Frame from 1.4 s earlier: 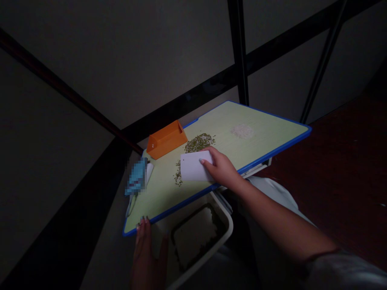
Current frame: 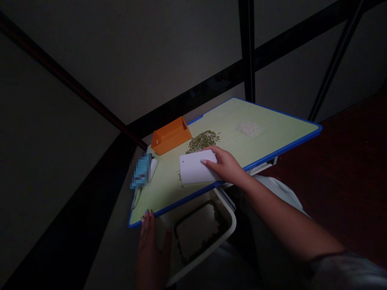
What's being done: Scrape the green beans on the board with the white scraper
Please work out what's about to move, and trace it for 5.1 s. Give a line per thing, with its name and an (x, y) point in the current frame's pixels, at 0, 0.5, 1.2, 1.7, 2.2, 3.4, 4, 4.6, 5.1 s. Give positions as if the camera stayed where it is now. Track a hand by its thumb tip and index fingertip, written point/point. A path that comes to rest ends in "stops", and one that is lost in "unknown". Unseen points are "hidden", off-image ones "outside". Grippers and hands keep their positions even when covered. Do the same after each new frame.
white scraper: (198, 167) (197, 167) (195, 169) (194, 169) (194, 175) (201, 158) (205, 166) (202, 168) (201, 168)
right hand: (203, 161)/(201, 153) (202, 162)/(199, 154) (201, 165)/(196, 154) (199, 167)/(197, 154) (198, 171)/(194, 158) (208, 155)/(210, 142) (210, 161)/(208, 151) (207, 163)/(206, 152) (207, 163)/(205, 152)

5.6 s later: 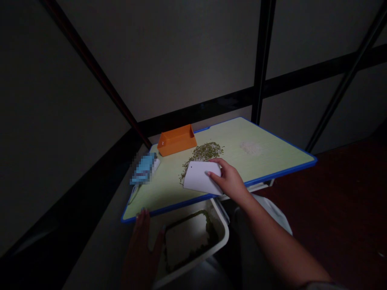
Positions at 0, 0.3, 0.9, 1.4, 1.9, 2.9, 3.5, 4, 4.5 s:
white scraper: (203, 177) (203, 177) (203, 179) (180, 195) (166, 215) (177, 209) (180, 203) (176, 203) (181, 203)
right hand: (209, 173)/(208, 162) (209, 172)/(209, 163) (210, 173)/(209, 164) (191, 201)/(181, 189) (168, 233)/(158, 229) (174, 233)/(162, 218) (177, 228)/(166, 213) (175, 230)/(162, 213) (179, 222)/(167, 207)

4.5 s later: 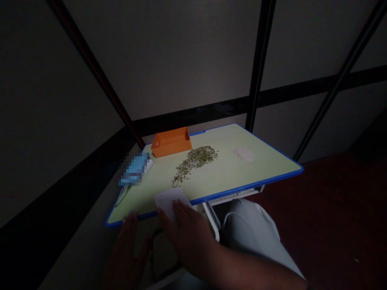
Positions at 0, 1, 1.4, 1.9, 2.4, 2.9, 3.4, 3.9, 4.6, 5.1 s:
white scraper: (173, 206) (177, 199) (181, 195) (183, 193) (184, 192) (185, 192) (185, 192) (185, 194) (189, 197) (184, 191)
right hand: (170, 227)/(158, 210) (171, 222)/(162, 200) (176, 212)/(167, 194) (177, 211)/(169, 194) (180, 209)/(173, 193) (182, 208)/(174, 193) (183, 207)/(174, 192) (177, 212)/(173, 198) (196, 210)/(180, 198) (187, 203)/(178, 187)

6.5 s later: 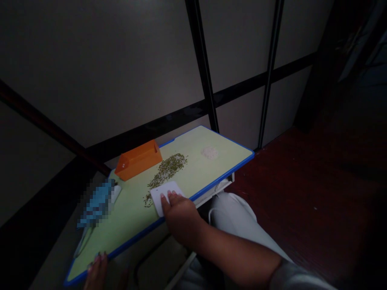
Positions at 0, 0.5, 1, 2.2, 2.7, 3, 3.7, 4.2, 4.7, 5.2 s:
white scraper: (167, 198) (176, 188) (197, 162) (175, 184) (167, 194) (162, 199) (158, 194) (162, 189) (160, 193) (160, 197)
right hand: (166, 212)/(162, 197) (177, 199)/(171, 185) (206, 173)/(196, 160) (182, 182)/(180, 183) (174, 193)/(170, 194) (169, 197)/(165, 198) (162, 190)/(161, 190) (167, 183)/(165, 178) (165, 186)/(164, 183) (164, 188)/(163, 186)

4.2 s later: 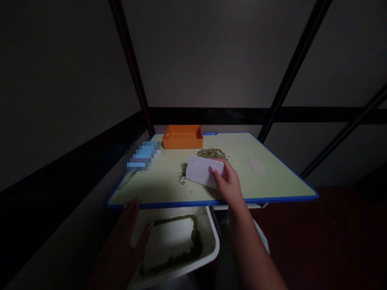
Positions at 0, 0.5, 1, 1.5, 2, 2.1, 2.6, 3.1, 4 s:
white scraper: (204, 172) (201, 174) (201, 178) (202, 180) (200, 180) (199, 182) (200, 183) (194, 189) (194, 184)
right hand: (212, 169)/(211, 163) (209, 171)/(208, 167) (209, 173)/(207, 169) (211, 176)/(207, 172) (209, 176)/(206, 173) (207, 177)/(205, 174) (208, 178)/(206, 175) (202, 183)/(199, 178) (203, 179)/(201, 177)

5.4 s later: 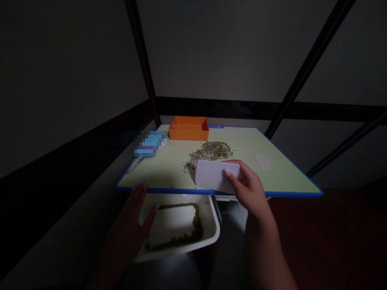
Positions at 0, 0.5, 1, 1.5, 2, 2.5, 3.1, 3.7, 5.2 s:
white scraper: (217, 176) (207, 178) (185, 180) (215, 165) (168, 191) (182, 187) (185, 183) (188, 182) (198, 175)
right hand: (225, 171)/(222, 168) (215, 174)/(211, 171) (194, 178)/(191, 176) (222, 176)/(215, 168) (163, 207)/(162, 195) (178, 202)/(173, 186) (185, 198)/(178, 181) (186, 196)/(179, 179) (198, 187)/(191, 172)

